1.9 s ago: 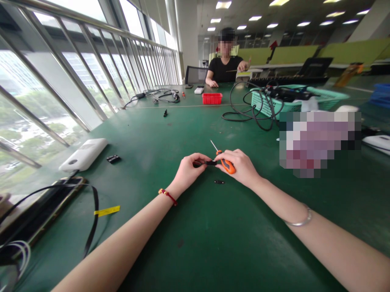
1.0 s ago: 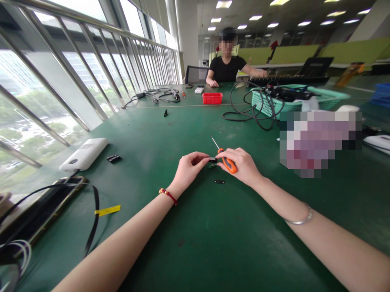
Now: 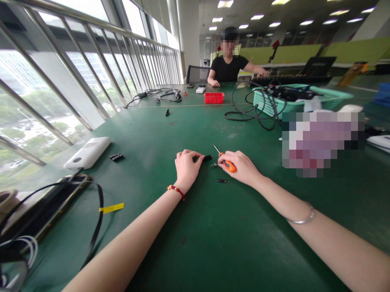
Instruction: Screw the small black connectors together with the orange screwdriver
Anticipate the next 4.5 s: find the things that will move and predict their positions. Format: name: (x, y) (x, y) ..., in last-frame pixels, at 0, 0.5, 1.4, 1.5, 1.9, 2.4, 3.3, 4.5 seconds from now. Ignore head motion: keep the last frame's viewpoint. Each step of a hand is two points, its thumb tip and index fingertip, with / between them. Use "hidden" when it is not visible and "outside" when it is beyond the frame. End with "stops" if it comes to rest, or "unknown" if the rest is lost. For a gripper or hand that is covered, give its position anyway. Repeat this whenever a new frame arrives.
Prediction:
orange screwdriver: (225, 161) (228, 157) (235, 156) (235, 157) (237, 158) (238, 158) (238, 158) (226, 161)
black connector housing: (206, 158) (207, 159) (209, 160) (209, 160) (209, 160) (209, 160) (209, 162) (213, 165)
small green connector insert: (214, 165) (212, 161) (208, 154) (208, 154) (208, 158) (208, 158) hidden hidden
left hand: (203, 156)/(202, 159) (214, 164)/(217, 162) (203, 158)/(204, 157) (204, 158)/(204, 157) (205, 160)/(206, 160) (203, 159)/(204, 160) (206, 161)/(208, 162) (212, 168)/(214, 167)
right hand: (222, 166)/(220, 166) (223, 162)/(222, 163) (226, 157)/(231, 156) (227, 157)/(231, 157) (229, 157)/(234, 159) (229, 157)/(233, 159) (230, 156)/(234, 159) (221, 165)/(217, 165)

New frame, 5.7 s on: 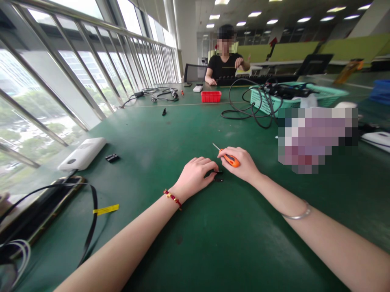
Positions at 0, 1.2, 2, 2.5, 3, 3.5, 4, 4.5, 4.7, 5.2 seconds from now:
orange screwdriver: (227, 157) (227, 157) (226, 158) (226, 158) (226, 158) (226, 158) (230, 154) (246, 141) (240, 144) (239, 145)
black connector housing: (217, 172) (218, 173) (145, 166) (142, 168) (142, 168) (145, 167) (213, 169) stops
left hand: (214, 172)/(216, 174) (220, 180)/(219, 180) (149, 168)/(148, 170) (138, 163)/(134, 166) (139, 165)/(136, 167) (144, 167)/(142, 168) (212, 171)/(214, 170) stops
right hand: (223, 160)/(219, 160) (223, 160)/(220, 161) (222, 162)/(219, 163) (222, 162)/(219, 163) (222, 162)/(219, 163) (222, 162)/(219, 163) (225, 156)/(224, 152) (237, 135)/(245, 142) (231, 142)/(239, 147) (231, 143)/(237, 147)

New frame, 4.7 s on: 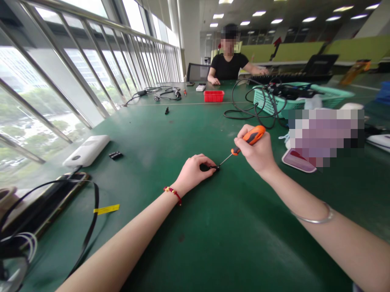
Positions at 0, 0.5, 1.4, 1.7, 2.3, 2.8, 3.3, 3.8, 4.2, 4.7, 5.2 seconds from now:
orange screwdriver: (244, 144) (243, 144) (238, 143) (239, 143) (235, 143) (235, 142) (235, 142) (239, 149) stops
right hand: (235, 141)/(243, 146) (235, 142)/(242, 147) (229, 143)/(236, 134) (231, 139)/(237, 135) (228, 143)/(233, 134) (229, 143)/(233, 135) (226, 143)/(233, 134) (225, 143)/(233, 137) (229, 141)/(233, 143) (224, 140)/(232, 133) (225, 141)/(232, 126)

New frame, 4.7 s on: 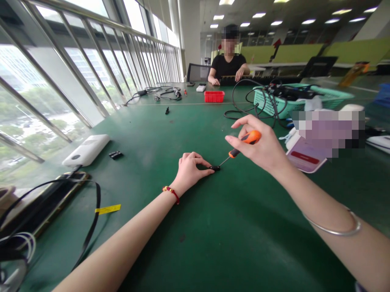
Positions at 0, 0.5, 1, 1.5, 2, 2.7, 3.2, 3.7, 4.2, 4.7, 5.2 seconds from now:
orange screwdriver: (241, 146) (240, 146) (236, 143) (238, 145) (236, 143) (239, 145) (239, 144) (241, 147) (236, 150) (236, 150) (231, 147)
right hand: (226, 140)/(234, 133) (227, 141)/(234, 126) (226, 143)/(232, 125) (226, 145)/(231, 122) (228, 145)/(231, 128) (226, 143)/(231, 122) (227, 143)/(231, 127) (233, 139)/(242, 147) (227, 143)/(238, 150) (227, 143)/(237, 151) (222, 143)/(231, 144)

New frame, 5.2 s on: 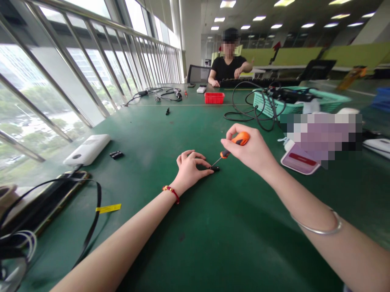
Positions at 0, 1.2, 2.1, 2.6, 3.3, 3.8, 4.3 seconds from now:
orange screwdriver: (232, 148) (225, 143) (223, 142) stops
right hand: (223, 143)/(231, 144) (219, 134)/(222, 131) (217, 135)/(221, 133) (215, 136)/(219, 131) (208, 135)/(216, 142) (208, 136)/(221, 141) (211, 138)/(216, 135)

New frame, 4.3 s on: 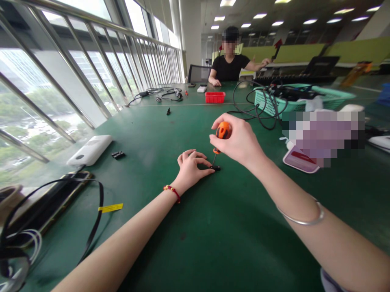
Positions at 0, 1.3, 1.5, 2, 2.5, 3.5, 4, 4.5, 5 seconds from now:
orange screwdriver: (220, 141) (220, 145) (220, 143) (219, 142) (219, 142) (222, 145) (246, 150) (232, 156) (224, 159)
right hand: (210, 137)/(215, 134) (203, 136)/(215, 139) (208, 135)/(215, 138) (209, 137)/(214, 133) (208, 139)/(213, 135) (218, 147)/(218, 145) (242, 152)/(241, 151) (230, 162)/(227, 158) (223, 171)/(221, 161)

